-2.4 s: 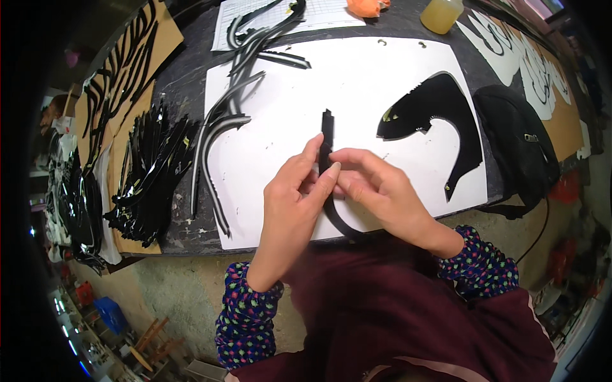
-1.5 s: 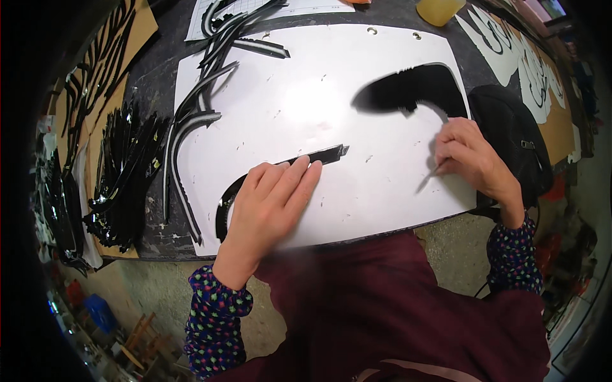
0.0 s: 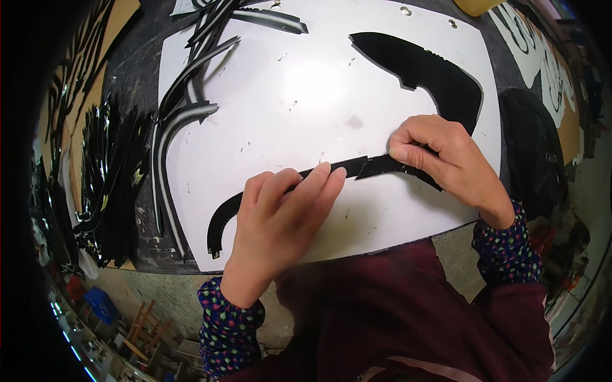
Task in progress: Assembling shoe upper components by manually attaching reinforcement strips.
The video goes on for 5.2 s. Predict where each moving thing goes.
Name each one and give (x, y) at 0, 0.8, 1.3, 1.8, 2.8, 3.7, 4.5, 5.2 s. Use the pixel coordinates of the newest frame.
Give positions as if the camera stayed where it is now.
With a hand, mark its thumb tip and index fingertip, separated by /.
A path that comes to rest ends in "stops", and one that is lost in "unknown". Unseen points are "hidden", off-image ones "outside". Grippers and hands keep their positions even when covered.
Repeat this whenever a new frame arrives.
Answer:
narrow curved black strip: (268, 183) (275, 176) (276, 174) (278, 175) (283, 178) (291, 174) (293, 178) (277, 184)
glossy black shoe upper panel: (454, 88) (468, 92) (470, 95) (471, 97) (472, 98) (475, 97) (474, 98) (462, 92)
left hand: (311, 197)/(336, 176) (306, 198)/(332, 174) (306, 199)/(332, 173) (308, 197)/(332, 172) (305, 196)/(348, 176) (312, 200)/(347, 171) (318, 201)/(355, 164) (314, 202)/(357, 170)
right hand: (397, 150)/(403, 151) (390, 150)/(402, 150) (389, 147)/(402, 148) (389, 145)/(402, 146) (393, 138)/(401, 145) (391, 139)/(398, 146) (391, 152)/(400, 153) (393, 163)/(394, 154)

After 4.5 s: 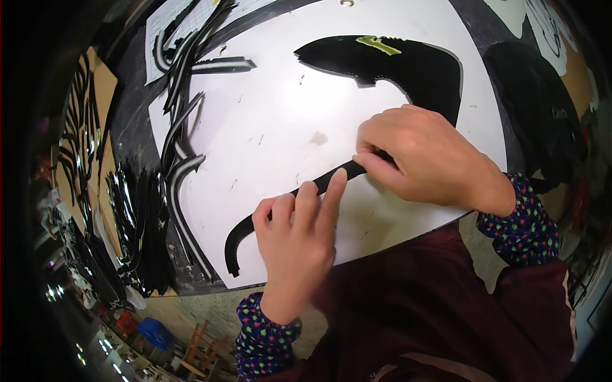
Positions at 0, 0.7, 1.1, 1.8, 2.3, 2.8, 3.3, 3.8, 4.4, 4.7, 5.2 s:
narrow curved black strip: (284, 198) (274, 204) (272, 208) (267, 206) (265, 210) (266, 209) (261, 210) (260, 211) (260, 212) (250, 221) (237, 229)
glossy black shoe upper panel: (433, 74) (419, 72) (415, 71) (409, 73) (394, 72) (393, 71) (395, 71) (397, 68) (393, 69) (397, 70) (398, 69)
left hand: (312, 212)/(336, 173) (311, 213)/(341, 177) (313, 215)/(341, 179) (319, 213)/(328, 176) (314, 213)/(338, 171) (317, 212)/(334, 173) (312, 210)/(325, 172) (314, 208)/(327, 170) (313, 209)/(326, 173) (303, 192)/(317, 167) (327, 175)/(328, 165)
right hand: (368, 153)/(379, 151) (373, 163)/(369, 156) (378, 166)/(364, 157) (364, 167)/(356, 158) (366, 163)/(359, 157) (363, 158)/(362, 155) (363, 160)/(357, 156) (367, 158)/(356, 153) (359, 157)/(354, 145) (363, 160)/(360, 154) (362, 164)/(359, 159)

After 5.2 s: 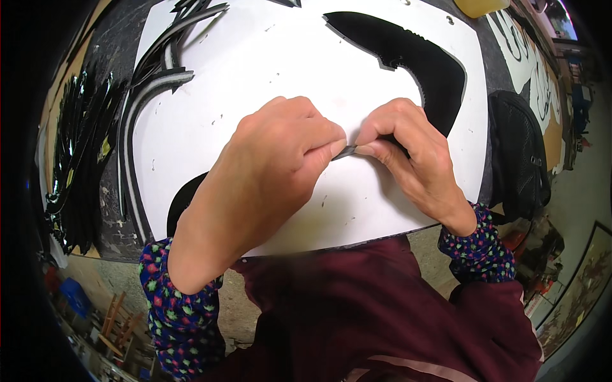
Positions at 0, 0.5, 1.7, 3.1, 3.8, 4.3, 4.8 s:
narrow curved black strip: (197, 183) (202, 181) (208, 181) (235, 167) (233, 171) (236, 164) (239, 165)
glossy black shoe upper panel: (441, 74) (442, 73) (432, 70) (434, 76) (419, 70) (437, 80) (430, 75)
left hand: (329, 146)/(332, 137) (338, 148)/(330, 143) (335, 144)/(329, 141) (306, 188)/(327, 156) (300, 196)/(314, 165) (293, 191)/(306, 158) (321, 187)/(324, 150)
right hand: (361, 148)/(365, 141) (361, 149)/(364, 141) (359, 142)/(363, 136) (377, 169)/(366, 146) (335, 205)/(339, 145) (341, 179)/(339, 138) (359, 168)/(354, 143)

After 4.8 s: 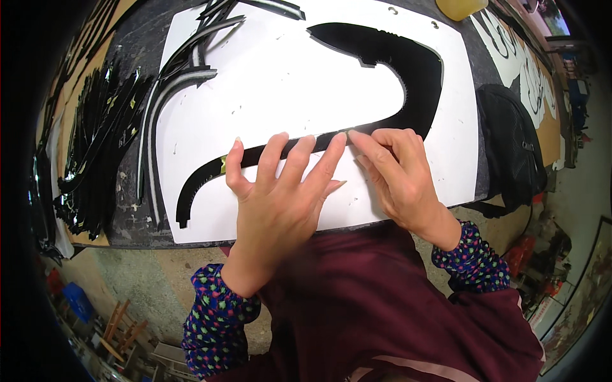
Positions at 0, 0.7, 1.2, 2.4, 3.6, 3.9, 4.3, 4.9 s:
narrow curved black strip: (254, 155) (255, 156) (257, 156) (246, 152) (167, 320) (149, 352) (154, 368) (151, 370)
glossy black shoe upper panel: (420, 70) (411, 66) (413, 69) (406, 66) (489, 170) (477, 187) (461, 202) (449, 216)
left hand: (329, 176)/(332, 141) (328, 185)/(322, 151) (321, 184)/(317, 151) (306, 187)/(307, 177) (293, 374)/(145, 223) (268, 377)/(116, 273) (248, 371)/(123, 319) (187, 364)/(143, 341)
right hand: (363, 158)/(358, 133) (342, 179)/(342, 132) (354, 150)/(347, 115) (385, 71)/(409, 41) (474, 150)/(466, 111) (463, 147)/(453, 104) (448, 134)/(427, 86) (438, 148)/(427, 90)

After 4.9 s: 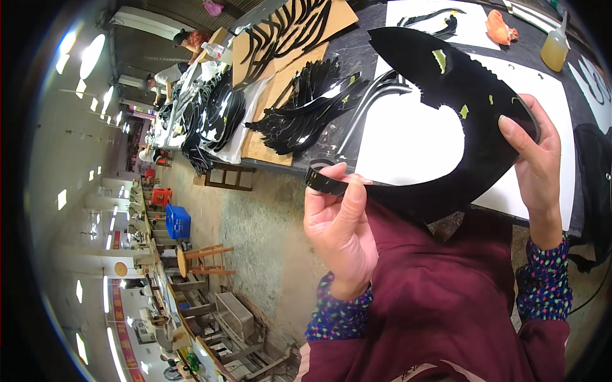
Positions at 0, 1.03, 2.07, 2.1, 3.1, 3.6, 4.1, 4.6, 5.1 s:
narrow curved black strip: (317, 180) (319, 174) (313, 192) (312, 194) hidden hidden hidden hidden hidden
glossy black shoe upper panel: (489, 117) (485, 126) (428, 163) (425, 162) (305, 114) (170, 57) hidden hidden hidden
left hand: (347, 187)/(332, 164) (303, 192)/(331, 160) (345, 199)/(332, 197) (336, 199)/(325, 197) (274, 125)/(301, 112) (158, 74)/(161, 71) (196, 138)/(195, 140) (251, 75)/(234, 62) (430, 82)/(430, 58)
right hand: (503, 120)/(500, 98) (501, 128)/(499, 105) (441, 168)/(445, 153) (436, 169)/(439, 155) (330, 99)/(328, 104) (360, 120)/(358, 105) unknown

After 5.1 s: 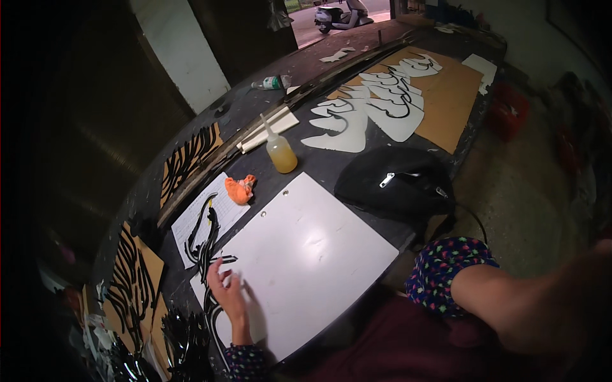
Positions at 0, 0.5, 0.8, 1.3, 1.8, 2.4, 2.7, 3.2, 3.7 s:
left hand: (233, 278)/(219, 261) (243, 275)/(234, 261) (242, 274)/(234, 260) (241, 274)/(233, 261) (241, 272)/(233, 259) (242, 281)/(232, 268) (241, 315)/(234, 305) (209, 317)/(198, 310) (237, 308)/(230, 295)

